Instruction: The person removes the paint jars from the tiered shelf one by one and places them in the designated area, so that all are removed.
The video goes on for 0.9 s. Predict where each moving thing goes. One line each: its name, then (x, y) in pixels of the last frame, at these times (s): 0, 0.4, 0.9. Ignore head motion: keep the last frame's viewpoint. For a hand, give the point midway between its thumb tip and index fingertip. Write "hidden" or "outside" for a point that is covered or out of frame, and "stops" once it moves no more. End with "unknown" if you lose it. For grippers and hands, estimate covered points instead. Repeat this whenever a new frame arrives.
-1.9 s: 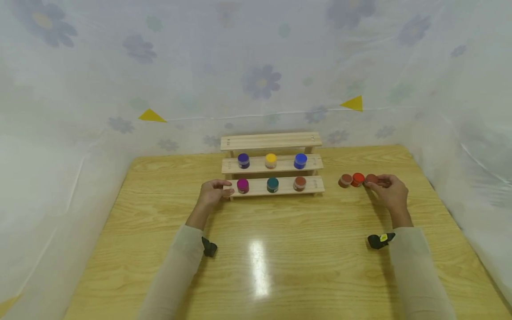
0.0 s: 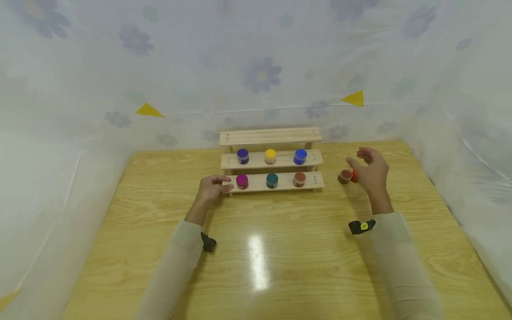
right hand: (357, 152) (341, 152) (319, 153)

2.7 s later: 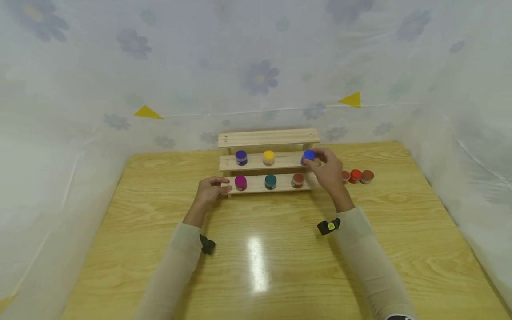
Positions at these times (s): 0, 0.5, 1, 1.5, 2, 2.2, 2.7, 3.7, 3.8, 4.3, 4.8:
blue paint jar: (308, 157) (320, 159) (329, 165) (337, 172) (342, 179) (342, 181) (344, 186) stops
right hand: (311, 155) (324, 157) (333, 163) (341, 170) (347, 178) (348, 180) (350, 186) (355, 182) (355, 181) (351, 175) (335, 164)

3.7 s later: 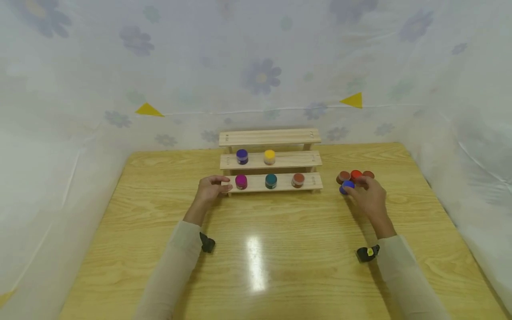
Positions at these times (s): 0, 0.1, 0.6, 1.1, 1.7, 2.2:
right hand: (355, 183) (355, 182) (351, 175) (335, 165) (312, 159) (293, 156)

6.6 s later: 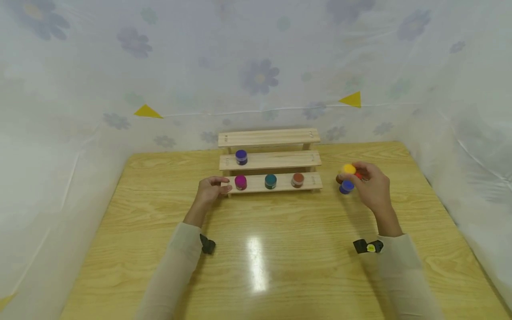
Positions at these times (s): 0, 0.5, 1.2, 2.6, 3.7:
yellow paint jar: (347, 171) (363, 176) (364, 184) (360, 185) (359, 187)
right hand: (352, 169) (368, 175) (370, 182) (366, 180) (314, 148)

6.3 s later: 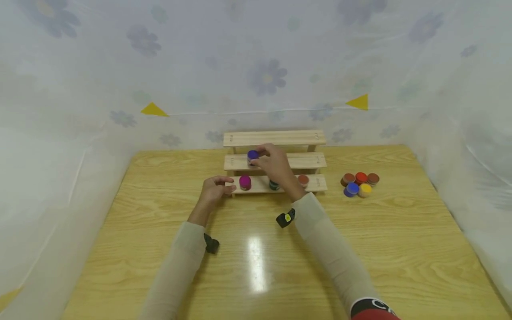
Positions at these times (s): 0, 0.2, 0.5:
dark purple paint jar: (253, 157) (257, 157) (268, 157)
right hand: (256, 155) (260, 156) (271, 156)

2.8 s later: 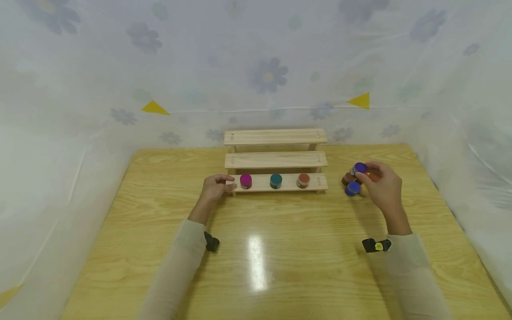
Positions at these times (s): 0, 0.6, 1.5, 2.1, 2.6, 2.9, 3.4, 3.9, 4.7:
dark purple paint jar: (358, 170) (379, 176) (383, 187) (379, 189) stops
right hand: (366, 168) (387, 175) (390, 186) (385, 188) (384, 187) (384, 188) (385, 179) (358, 181) (318, 182)

